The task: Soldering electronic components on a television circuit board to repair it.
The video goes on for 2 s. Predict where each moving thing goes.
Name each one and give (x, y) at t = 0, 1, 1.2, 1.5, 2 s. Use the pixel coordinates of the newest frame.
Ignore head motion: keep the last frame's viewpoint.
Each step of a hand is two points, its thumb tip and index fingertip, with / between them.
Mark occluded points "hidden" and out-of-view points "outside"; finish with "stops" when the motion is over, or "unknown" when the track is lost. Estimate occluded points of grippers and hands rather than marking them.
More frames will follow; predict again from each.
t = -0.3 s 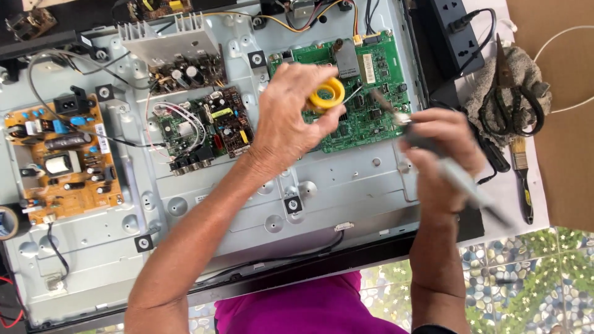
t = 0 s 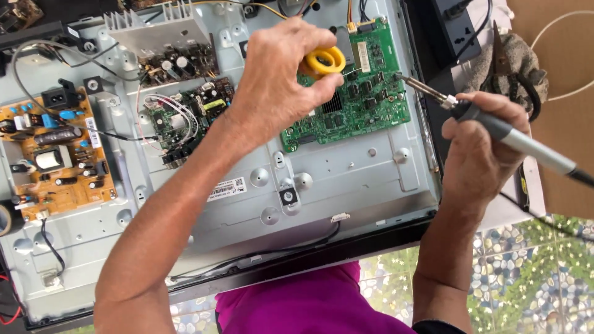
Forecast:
yellow solder wire spool: (324, 61) (366, 104) stops
soldering iron: (506, 134) (500, 125) (498, 126) (495, 126) (494, 130)
left hand: (336, 75)/(332, 46) (366, 116)/(370, 100) (366, 114)/(371, 93) (363, 110)/(366, 95) (361, 111)/(362, 98)
right hand: (467, 118)/(483, 103) (462, 105)/(456, 110) (459, 106)/(451, 109) stops

